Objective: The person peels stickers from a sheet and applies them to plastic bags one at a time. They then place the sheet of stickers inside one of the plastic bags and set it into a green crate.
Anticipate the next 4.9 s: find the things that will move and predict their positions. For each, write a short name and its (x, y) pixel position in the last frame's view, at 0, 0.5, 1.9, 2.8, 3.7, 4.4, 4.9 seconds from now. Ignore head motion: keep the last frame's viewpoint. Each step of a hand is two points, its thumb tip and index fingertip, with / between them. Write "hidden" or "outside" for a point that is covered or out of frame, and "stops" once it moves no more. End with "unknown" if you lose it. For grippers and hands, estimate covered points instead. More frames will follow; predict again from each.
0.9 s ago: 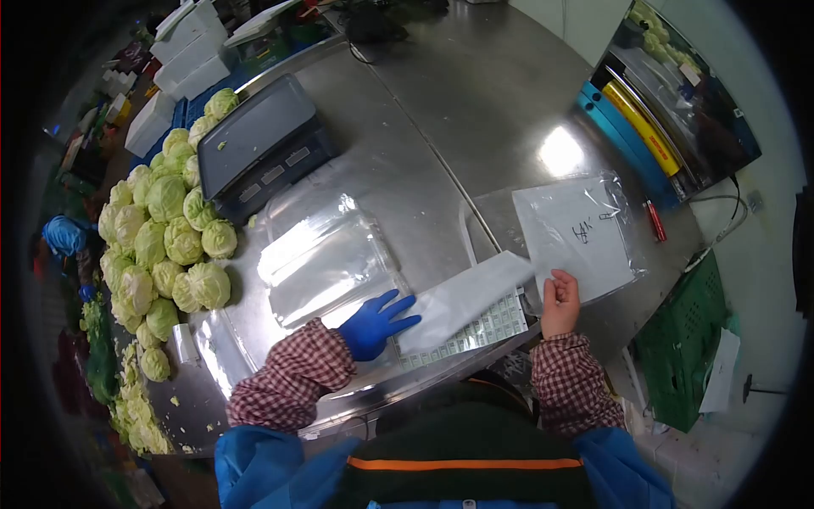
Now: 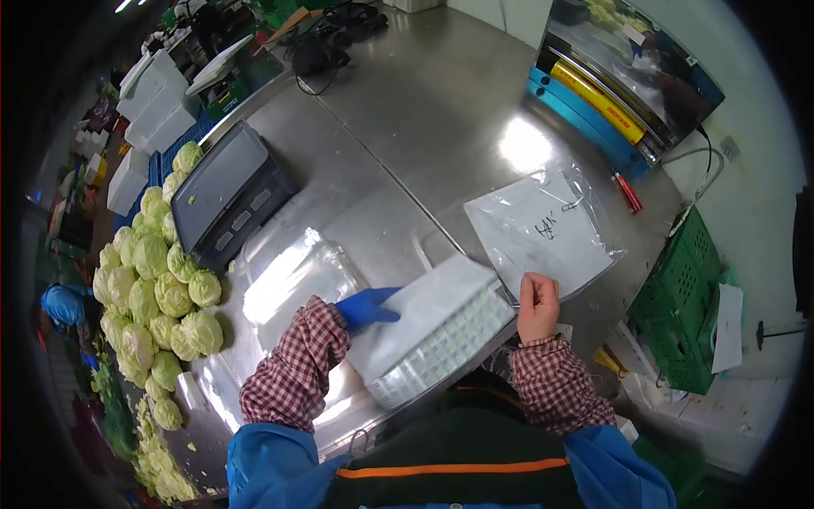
sheet of green stickers with white backing: (432, 330) (450, 276) (626, 293) (617, 410) (670, 363) (669, 357) (671, 351)
clear plastic bag with marked white paper: (541, 237) (552, 232) (614, 288) (595, 395) (656, 366) (652, 360) (659, 355)
folded green plastic crate: (680, 303) (680, 303) (680, 303) (680, 303) (699, 295) (713, 299) (720, 301)
left hand: (400, 318)/(408, 293) (420, 264)/(430, 250) (459, 243)/(464, 228) (519, 414)/(521, 390) (621, 405)/(616, 394) (619, 403)/(612, 390) (626, 393)/(622, 385)
right hand: (525, 283)/(527, 278) (530, 307)/(530, 298) (558, 341)/(558, 337) (640, 407)/(640, 404) (710, 347)/(706, 352) (720, 346)/(716, 347) (723, 346)/(717, 343)

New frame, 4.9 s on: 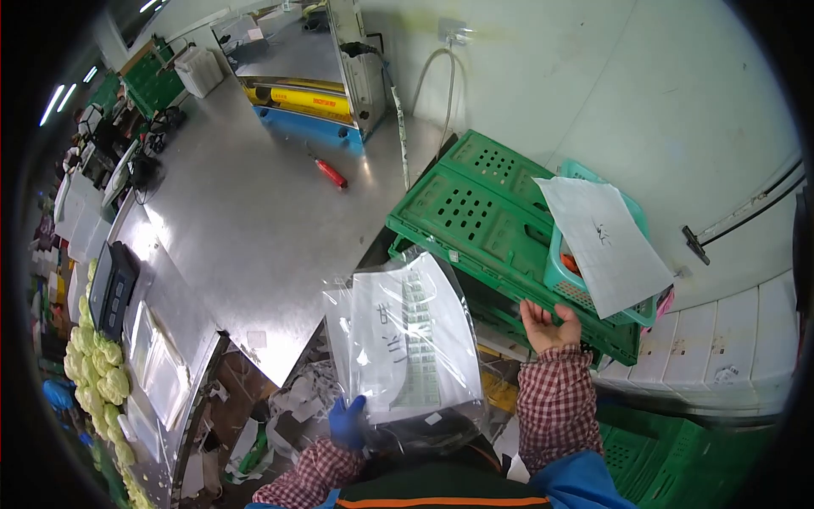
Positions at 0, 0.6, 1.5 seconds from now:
sheet of green stickers with white backing: (420, 337) (474, 321) hidden
clear plastic bag with marked white paper: (404, 346) (450, 324) (444, 304)
folded green plastic crate: (509, 235) (513, 234) (532, 214)
white paper sheet with handwriting: (603, 242) (603, 242) (562, 336)
left hand: (361, 399)/(358, 389) (410, 364)/(408, 354) (420, 320)/(425, 303)
right hand: (559, 302)/(549, 300) (562, 300)/(553, 298) (532, 310)/(530, 305)

